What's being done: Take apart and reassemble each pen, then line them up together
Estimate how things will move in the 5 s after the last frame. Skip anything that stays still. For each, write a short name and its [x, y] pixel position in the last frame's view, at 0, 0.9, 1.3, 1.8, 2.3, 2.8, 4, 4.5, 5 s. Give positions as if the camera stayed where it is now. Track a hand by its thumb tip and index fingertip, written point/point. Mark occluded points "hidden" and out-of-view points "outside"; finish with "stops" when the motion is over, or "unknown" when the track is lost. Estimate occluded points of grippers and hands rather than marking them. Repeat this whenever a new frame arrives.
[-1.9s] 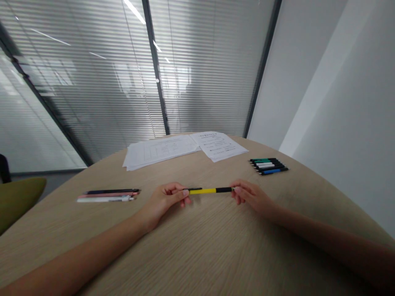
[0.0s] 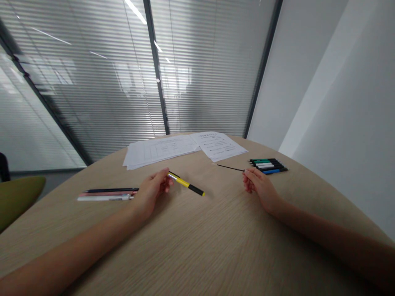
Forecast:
yellow pen barrel: [185, 183] [183, 218] [184, 217] [196, 216] stops
black rubber pen grip: [196, 190] [186, 235] [184, 237] [196, 235] stops
thin black ink refill: [230, 168] [222, 175] [220, 180] [215, 191] [215, 193] [207, 185] [216, 212] [212, 212] [212, 213]
small metal spring: hidden hidden hidden hidden hidden [234, 177] [234, 174] [233, 176] [229, 183]
silver cone pen tip: [244, 171] [239, 176] [237, 179] [233, 187] [232, 188] [238, 177] [239, 174] [237, 176] [233, 183]
left hand: [171, 170]/[171, 179] [186, 192]/[177, 203] [186, 189]/[178, 195] [193, 198]/[196, 197] [194, 200]/[193, 205] [187, 190]/[183, 195] [215, 188]/[213, 193] [214, 189]/[210, 191] [223, 188]/[221, 186]
right hand: [243, 172]/[245, 179] [238, 177]/[240, 184] [237, 181]/[239, 187] [232, 188]/[234, 192] [232, 188]/[235, 194] [238, 177]/[239, 184] [239, 174]/[240, 183] [237, 177]/[238, 185] [233, 184]/[235, 191]

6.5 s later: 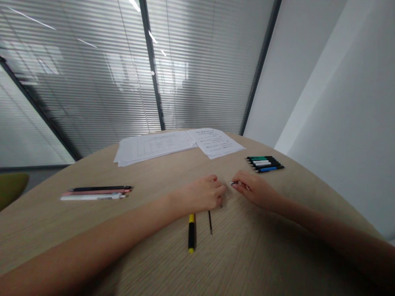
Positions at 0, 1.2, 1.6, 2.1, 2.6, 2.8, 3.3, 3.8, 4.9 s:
yellow pen barrel: [192, 217] [191, 215] [187, 222] [187, 245] [202, 250] [200, 235] [184, 199] [176, 187] [185, 237]
black rubber pen grip: [191, 235] [192, 235] [193, 242] [205, 259] [221, 251] [227, 236] [228, 199] [201, 210] [198, 210]
silver cone pen tip: [234, 183] [237, 194] stops
left hand: [217, 200]/[214, 201] [187, 197]/[196, 199] [185, 197]/[188, 205] [172, 229]/[175, 233] [180, 249]/[178, 257] [176, 234]/[175, 237] [164, 207]/[168, 205] [163, 203]/[169, 200] [144, 225]/[184, 225]
right hand: [234, 185]/[234, 188] [245, 192]/[239, 194] [240, 193]/[235, 195] [215, 282]/[212, 257] [221, 256]/[225, 255] [227, 238]/[230, 240] [229, 203]/[226, 203] [203, 210]/[206, 212] [202, 236]/[197, 267]

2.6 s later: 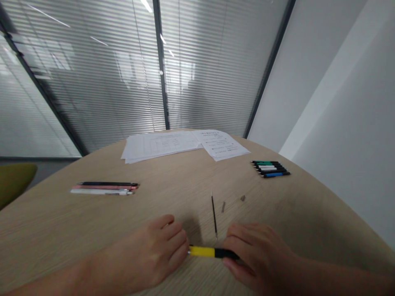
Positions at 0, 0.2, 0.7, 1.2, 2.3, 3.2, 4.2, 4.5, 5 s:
yellow pen barrel: [206, 252] [206, 236] [191, 198] [183, 186] [195, 237] [182, 256] [179, 254] [176, 252] [168, 242]
black rubber pen grip: [226, 254] [233, 239] [234, 202] [206, 211] stops
left hand: [184, 249]/[182, 256] [182, 234]/[180, 236] [171, 205]/[173, 204] [169, 202]/[175, 199] [153, 222]/[191, 225] [135, 257]/[185, 245] [174, 264]/[192, 257] [179, 268]/[198, 254] [169, 251]/[188, 241]
right hand: [225, 259]/[229, 259] [233, 241]/[235, 243] [234, 206]/[232, 205] [208, 211]/[210, 213] [207, 237]/[201, 268] [203, 266]/[194, 288] [198, 262]/[183, 270] [199, 235]/[184, 269] [197, 253]/[186, 269]

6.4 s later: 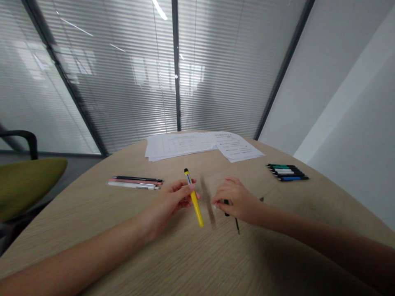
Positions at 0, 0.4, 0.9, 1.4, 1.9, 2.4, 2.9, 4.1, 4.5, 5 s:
yellow pen barrel: [194, 198] [192, 197] [193, 196] [192, 194] [195, 197] [198, 199] [205, 197] [204, 203] [209, 209] [214, 211]
black rubber pen grip: [226, 208] [226, 208] [226, 208] [226, 208] [226, 208] [226, 208] [226, 208] hidden [233, 197] [247, 203]
small white plastic pen plunger: [214, 206] [216, 204] [213, 199] [217, 212] [208, 213] hidden hidden hidden hidden hidden
left hand: [197, 186]/[198, 183] [193, 189]/[189, 182] [192, 191]/[192, 183] [188, 187]/[187, 176] [189, 190]/[189, 178] [191, 192]/[192, 181] [197, 194]/[201, 187] [200, 212]/[209, 208] [203, 216]/[213, 211] [205, 220]/[217, 211]
right hand: [217, 205]/[213, 207] [219, 205]/[212, 200] [217, 202]/[210, 203] [216, 220]/[211, 219] [214, 224]/[213, 231] [212, 215]/[212, 222] [223, 194]/[221, 199] [225, 214]/[219, 217] [238, 201]/[231, 199] [253, 207]/[252, 200]

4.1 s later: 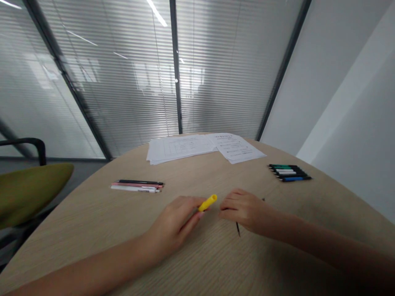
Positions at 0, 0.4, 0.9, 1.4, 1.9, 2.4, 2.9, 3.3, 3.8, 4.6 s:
yellow pen barrel: [204, 206] [209, 212] [214, 213] [215, 218] [203, 204] [204, 209] [209, 215] [210, 220] [206, 213] [210, 216]
black rubber pen grip: hidden [232, 199] [244, 205] [233, 214] [212, 197] [213, 209] [218, 216] [222, 227] [217, 214] [221, 216]
thin black ink refill: [238, 227] [238, 227] [238, 227] [238, 227] [238, 227] [238, 227] [226, 206] [237, 209] hidden [239, 220]
left hand: [200, 214]/[209, 210] [203, 219]/[213, 213] [205, 222]/[217, 214] [206, 226]/[218, 218] [200, 212]/[208, 207] [200, 213]/[210, 209] [205, 218]/[213, 214] [202, 221]/[213, 216] [202, 216]/[210, 212] [205, 220]/[214, 216]
right hand: [226, 216]/[220, 219] [237, 203]/[230, 201] [251, 209]/[249, 202] [242, 216]/[238, 214] [241, 195]/[234, 195] [233, 209]/[237, 214] [228, 227]/[233, 232] [236, 217]/[236, 224] [290, 223]/[288, 227] [245, 212]/[236, 210]

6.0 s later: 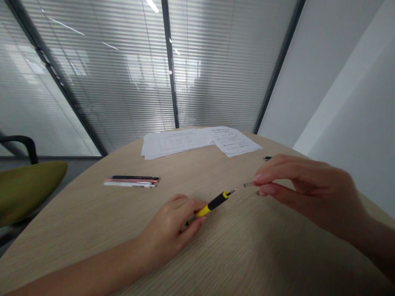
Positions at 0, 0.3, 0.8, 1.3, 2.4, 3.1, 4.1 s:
black rubber pen grip: [217, 201] [218, 204] [225, 208] [224, 208] [216, 199] [219, 202] [220, 204]
thin black ink refill: [231, 192] [234, 195] [239, 202] [240, 202] [233, 192] [233, 196] hidden
small metal spring: [249, 184] [243, 190] [241, 201] [242, 201] [233, 192] [234, 196] hidden
silver cone pen tip: [258, 192] [258, 192] [258, 192] [258, 192] [244, 181] [240, 194] [238, 198]
left hand: [201, 217]/[208, 215] [202, 219]/[210, 216] [203, 221]/[213, 215] [203, 222]/[213, 216] [198, 209]/[206, 203] [200, 213]/[207, 207] [201, 216]/[209, 209]
right hand: [261, 187]/[257, 190] [253, 191]/[247, 194] [246, 202]/[240, 207] [246, 202]/[245, 206] [245, 186]/[241, 186] [240, 196]/[238, 198] [238, 201]/[236, 202]

